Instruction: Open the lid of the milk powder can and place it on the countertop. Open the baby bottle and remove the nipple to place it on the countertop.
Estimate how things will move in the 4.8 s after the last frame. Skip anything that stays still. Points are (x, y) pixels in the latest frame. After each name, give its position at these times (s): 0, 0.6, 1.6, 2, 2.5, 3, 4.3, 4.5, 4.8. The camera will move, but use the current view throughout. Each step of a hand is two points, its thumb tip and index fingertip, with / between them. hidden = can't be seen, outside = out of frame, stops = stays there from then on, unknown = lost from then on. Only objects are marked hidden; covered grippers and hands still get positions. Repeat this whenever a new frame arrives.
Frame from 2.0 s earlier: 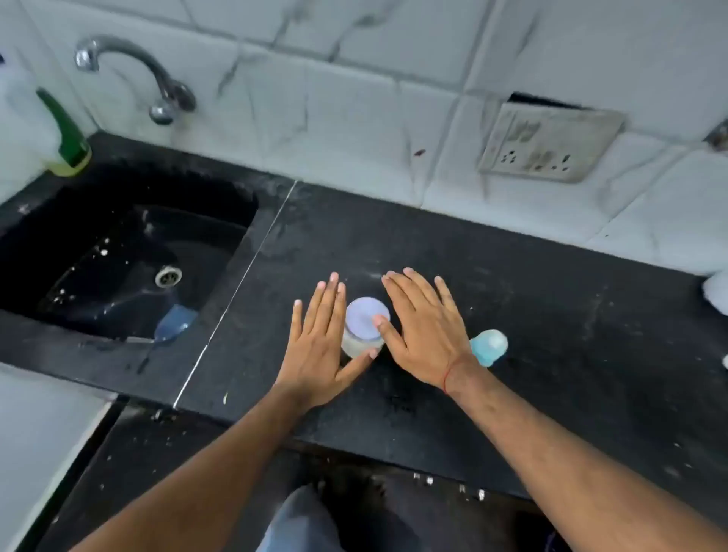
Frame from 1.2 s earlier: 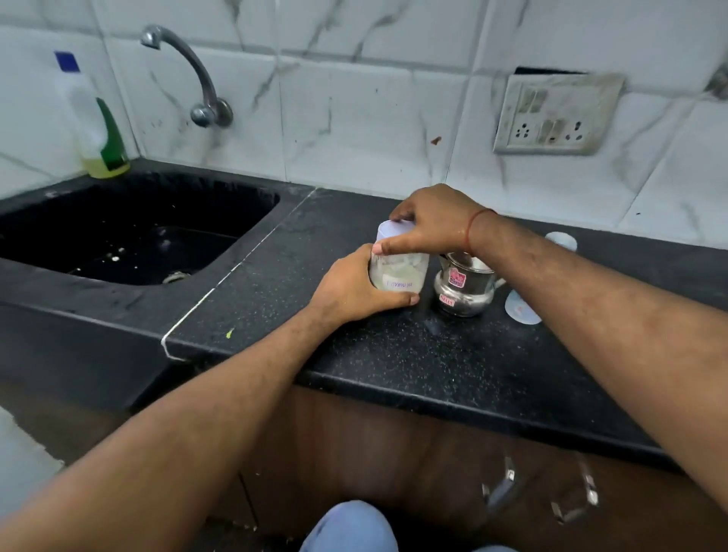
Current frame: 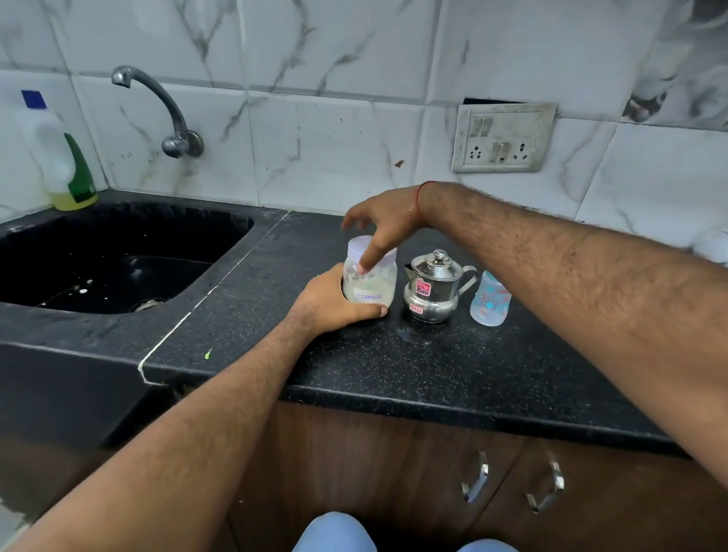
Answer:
lavender jar lid: (369, 248) (368, 244) (552, 326) stops
patterned baby bottle: (490, 303) (490, 303) (490, 303) (490, 303) (436, 332) (427, 333) (421, 335) stops
clear bottle cap: (509, 253) (509, 253) (509, 253) (508, 257) (458, 290) (443, 292) (508, 295) (503, 305) (503, 309)
nipple with blue ring: (501, 275) (501, 275) (501, 275) (501, 275) (448, 310) (434, 310) (432, 298) stops
left hand: (384, 309)/(363, 276) (384, 309)/(364, 274) (390, 311)/(365, 269) (360, 257)/(331, 220) (474, 349)/(448, 318) (446, 349)/(439, 324) (442, 348)/(436, 321) stops
right hand: (360, 263)/(349, 233) (368, 265)/(342, 225) (535, 344)/(559, 321) (491, 271)/(509, 231) (439, 315)/(445, 282) (419, 321)/(449, 302) (498, 304)/(496, 277) (493, 312)/(489, 283) (498, 321)/(496, 269)

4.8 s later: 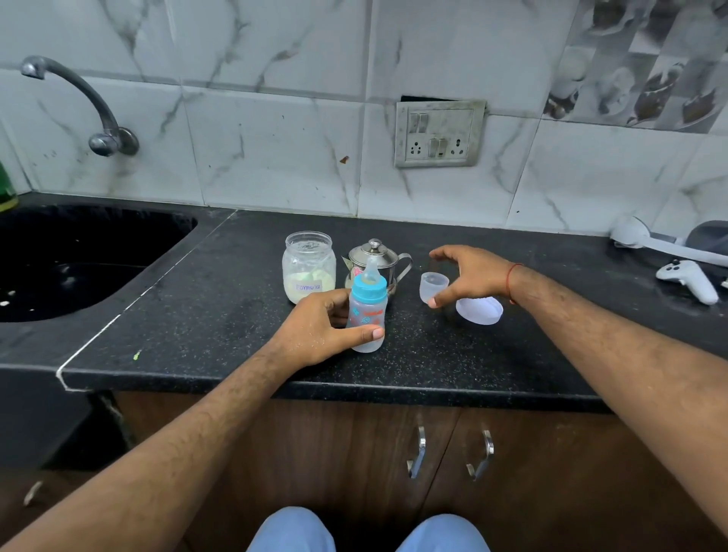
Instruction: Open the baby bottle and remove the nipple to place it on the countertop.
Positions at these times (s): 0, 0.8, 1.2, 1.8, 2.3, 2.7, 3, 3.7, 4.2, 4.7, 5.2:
nipple with blue ring: (369, 286) (364, 283) (364, 281) (365, 287) (365, 282) (368, 283) (367, 282) (368, 272) (442, 237) (434, 265) (434, 276)
right hand: (432, 304)/(431, 256) (347, 297)/(361, 278) (347, 299)/(363, 280) (352, 306)/(349, 288) (358, 305)/(356, 271) (372, 302)/(348, 280) (369, 304)/(345, 278) (365, 291)/(357, 266) (435, 251)/(439, 226) (426, 277)/(428, 257) (426, 292)/(427, 267)

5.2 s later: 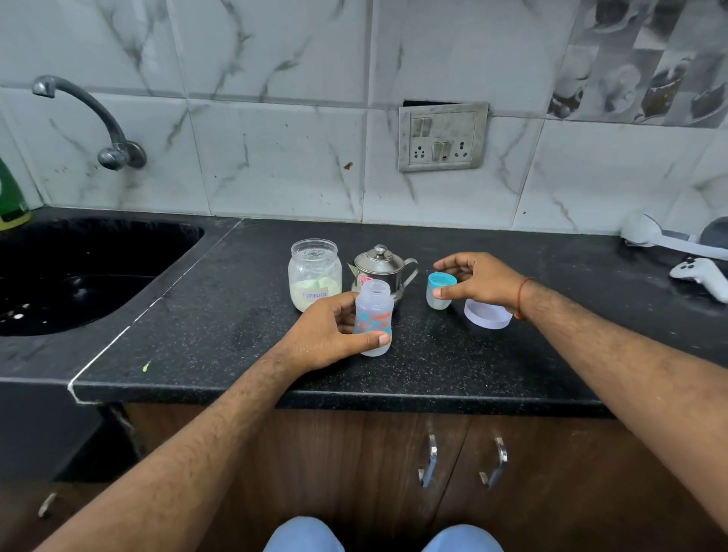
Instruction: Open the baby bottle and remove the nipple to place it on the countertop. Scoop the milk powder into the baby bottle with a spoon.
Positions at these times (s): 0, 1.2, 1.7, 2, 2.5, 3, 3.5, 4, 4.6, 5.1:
small pale green scoop: hidden hidden hidden hidden (307, 268) (309, 255) (326, 242) (331, 242) (352, 227) (399, 247)
left hand: (382, 337)/(379, 307) (328, 301)/(294, 256) (324, 306)/(292, 258) (325, 303)/(295, 256) (324, 302)/(293, 252) (325, 296)/(288, 250) (324, 294)/(289, 253) (325, 295)/(289, 254) (328, 305)/(293, 259) (363, 319)/(338, 265)
right hand: (433, 297)/(434, 271) (304, 249)/(321, 255) (317, 270)/(323, 265) (315, 260)/(319, 257) (313, 266)/(314, 271) (313, 246)/(314, 250) (339, 222)/(338, 229) (346, 220)/(347, 228) (378, 213)/(375, 223) (424, 230)/(419, 238)

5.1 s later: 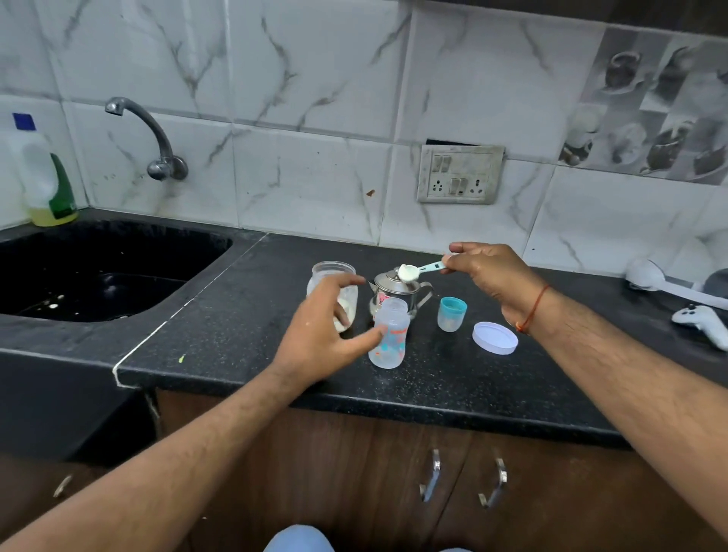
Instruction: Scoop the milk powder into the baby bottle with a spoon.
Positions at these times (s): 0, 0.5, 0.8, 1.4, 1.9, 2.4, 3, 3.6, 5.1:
small pale green scoop: (419, 270) (413, 283) (414, 288) (410, 293) (398, 297) (397, 297) (406, 294) (398, 250) (337, 270)
left hand: (383, 331)/(363, 281) (394, 340)/(384, 312) (392, 338)/(383, 309) (394, 339)/(382, 307) (392, 337)/(381, 307) (392, 336)/(377, 306) (395, 341)/(379, 306) (342, 309)/(295, 268) (343, 312)/(313, 267)
right hand: (442, 257)/(438, 263) (436, 269)/(430, 275) (436, 274)/(429, 282) (426, 273)/(430, 292) (407, 292)/(415, 300) (407, 292)/(408, 290) (428, 275)/(429, 293) (423, 234)/(420, 250) (342, 261)/(345, 266)

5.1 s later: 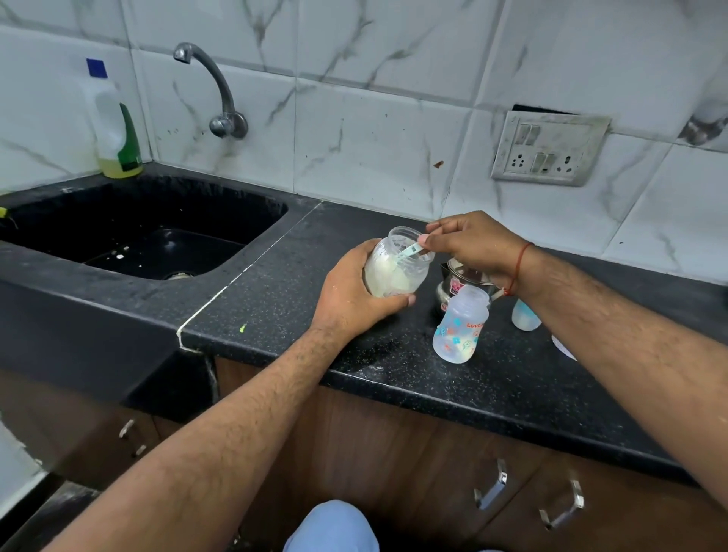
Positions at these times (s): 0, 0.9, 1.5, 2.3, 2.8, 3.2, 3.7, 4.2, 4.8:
small pale green scoop: (409, 250) (473, 235) (502, 278) (498, 288) (488, 296) (490, 298) (495, 296) (504, 294) (494, 244)
left hand: (413, 298)/(382, 244) (387, 255)/(362, 231) (464, 349)/(456, 312) (468, 346)/(455, 311) (466, 344)/(452, 311) (467, 346)/(452, 310) (466, 346)/(450, 310) (467, 347)/(450, 313) (432, 294)/(397, 269)
right hand: (417, 240)/(419, 246) (504, 226)/(503, 237) (534, 269)/(528, 272) (520, 263)/(528, 285) (504, 287)/(501, 290) (508, 287)/(497, 287) (523, 283)/(525, 302) (534, 282)/(529, 300) (527, 235)/(520, 253)

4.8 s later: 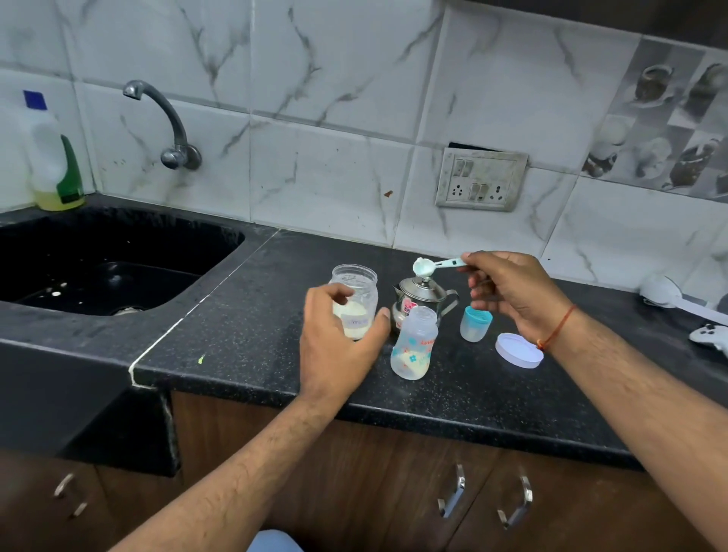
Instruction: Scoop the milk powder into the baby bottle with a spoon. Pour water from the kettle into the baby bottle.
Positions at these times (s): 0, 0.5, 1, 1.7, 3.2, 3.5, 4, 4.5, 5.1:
small pale green scoop: (437, 265) (363, 282) hidden hidden hidden hidden hidden hidden hidden
small steel kettle: (420, 298) (420, 298) (420, 298) (422, 298) (500, 309) (494, 306) (486, 304) (487, 300) (487, 298)
left hand: (385, 313)/(353, 291) (371, 320)/(338, 277) (372, 317)/(333, 272) (426, 354)/(414, 315) (433, 377)/(410, 342) (433, 381)/(409, 342) (433, 378)/(410, 339) stops
right hand: (463, 256)/(459, 272) (371, 262)/(380, 275) (411, 251)/(408, 255) (460, 284)/(451, 297) (522, 252)/(543, 285) (507, 250)/(528, 281) (486, 247)/(515, 269) (484, 243)/(512, 264) (482, 240)/(510, 262)

